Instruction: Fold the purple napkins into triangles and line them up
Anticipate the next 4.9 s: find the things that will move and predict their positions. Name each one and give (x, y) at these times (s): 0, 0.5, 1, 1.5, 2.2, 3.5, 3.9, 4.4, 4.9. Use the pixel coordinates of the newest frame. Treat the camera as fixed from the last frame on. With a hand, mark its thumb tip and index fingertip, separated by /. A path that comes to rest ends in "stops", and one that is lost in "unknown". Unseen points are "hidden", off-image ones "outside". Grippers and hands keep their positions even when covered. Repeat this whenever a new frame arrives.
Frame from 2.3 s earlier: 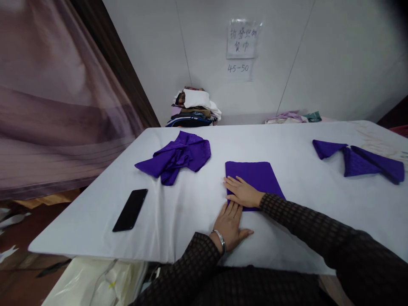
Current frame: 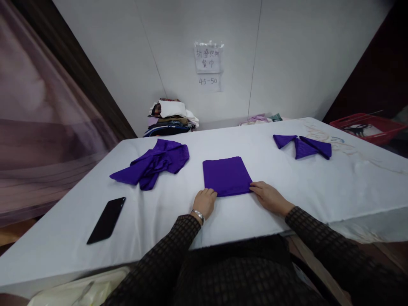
purple napkin: (226, 176) (223, 177) (219, 181) (213, 181) (239, 125) (225, 173) stops
left hand: (212, 197)/(217, 196) (201, 192)/(206, 188) (219, 206)/(226, 202) (201, 199)/(208, 195) (214, 121)/(213, 122) (211, 193)/(209, 195) (209, 191)/(208, 196) stops
right hand: (258, 194)/(247, 189) (242, 197)/(240, 199) (234, 210)/(226, 205) (244, 187)/(234, 183) (267, 117)/(262, 115) (226, 163)/(223, 163) (226, 164)/(222, 159) stops

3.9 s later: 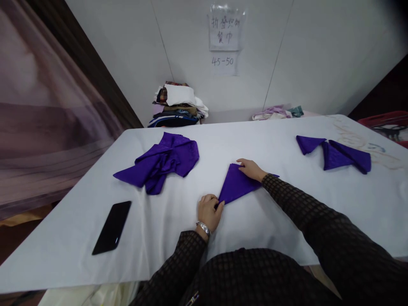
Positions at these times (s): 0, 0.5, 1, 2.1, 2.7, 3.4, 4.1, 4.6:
left hand: (223, 202)/(221, 207) (221, 201)/(219, 206) (220, 203)/(219, 207) (219, 201)/(218, 206) (244, 181)/(240, 170) (241, 181)/(235, 170) stops
right hand: (240, 169)/(236, 162) (239, 168)/(236, 162) (238, 168)/(235, 162) (237, 167)/(236, 161) (236, 165)/(235, 160) (247, 188)/(245, 172) (259, 189)/(256, 173) (262, 179)/(261, 166)

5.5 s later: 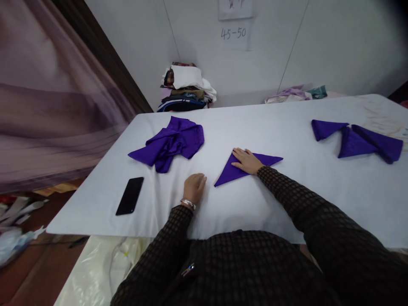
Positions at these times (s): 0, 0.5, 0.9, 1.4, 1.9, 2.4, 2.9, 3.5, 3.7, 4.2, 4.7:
left hand: (207, 179)/(208, 177) (218, 186)/(216, 186) (214, 185)/(217, 186) (213, 187)/(217, 186) (211, 187)/(217, 185) (211, 187)/(216, 184) (211, 186)/(216, 184) (237, 179)/(237, 169) (242, 180)/(234, 165) (242, 176)/(232, 163) (245, 173)/(235, 159)

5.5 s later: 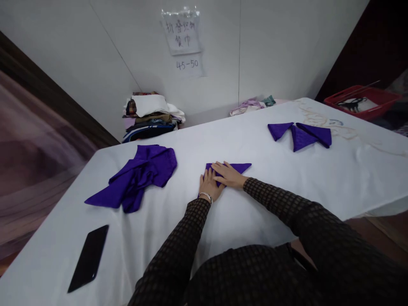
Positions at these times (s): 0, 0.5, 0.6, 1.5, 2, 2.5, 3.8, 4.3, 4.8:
purple napkin: (223, 174) (223, 174) (223, 174) (219, 180) (224, 187) (224, 190) (225, 181) stops
left hand: (225, 182)/(214, 170) (226, 182)/(215, 171) (227, 182)/(215, 171) (210, 178)/(214, 171) (204, 191)/(214, 183) (204, 196)/(214, 189) (205, 197)/(209, 190) (207, 191)/(209, 192) (207, 193)/(209, 192)
right hand: (215, 178)/(211, 166) (241, 166)/(239, 157) (242, 166)/(241, 157) (223, 194)/(218, 183) (236, 195)/(227, 188) (241, 225)/(227, 218) (235, 176)/(235, 178) (232, 175)/(229, 171) (234, 184)/(231, 179)

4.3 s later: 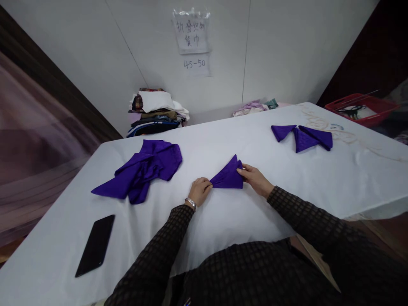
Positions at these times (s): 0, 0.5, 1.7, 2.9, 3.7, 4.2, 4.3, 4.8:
purple napkin: (230, 175) (230, 176) (224, 183) (229, 184) stops
left hand: (211, 186)/(213, 186) (212, 188)/(213, 187) (212, 174)/(221, 172) (203, 212)/(203, 212) (198, 213)/(202, 213) (211, 204)/(213, 196) (220, 202)/(220, 189) (225, 202)/(218, 187)
right hand: (237, 170)/(234, 166) (240, 178)/(237, 174) (249, 173)/(245, 170) (216, 184)/(213, 174) (216, 184)/(212, 175) (216, 184)/(212, 174) (216, 184)/(212, 175) (223, 174)/(218, 164)

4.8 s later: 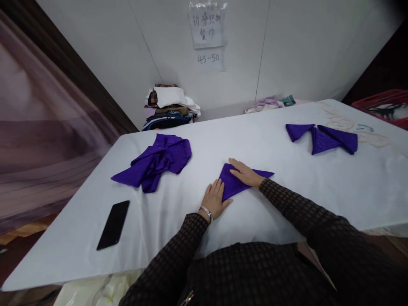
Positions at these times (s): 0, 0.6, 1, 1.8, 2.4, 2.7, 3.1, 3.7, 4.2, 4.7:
purple napkin: (238, 180) (238, 180) (238, 179) (243, 188) (242, 187) stops
left hand: (231, 199)/(225, 183) (217, 203)/(226, 188) (218, 202)/(228, 196) (229, 191)/(230, 186) (227, 189)/(227, 182) (227, 189)/(225, 181) (221, 189)/(220, 182) stops
right hand: (230, 171)/(226, 160) (230, 184)/(226, 172) (230, 202)/(223, 183) (244, 191)/(240, 190) (247, 178)/(247, 178) (248, 175)/(251, 178) (249, 173)/(252, 176) (251, 172)/(251, 174) stops

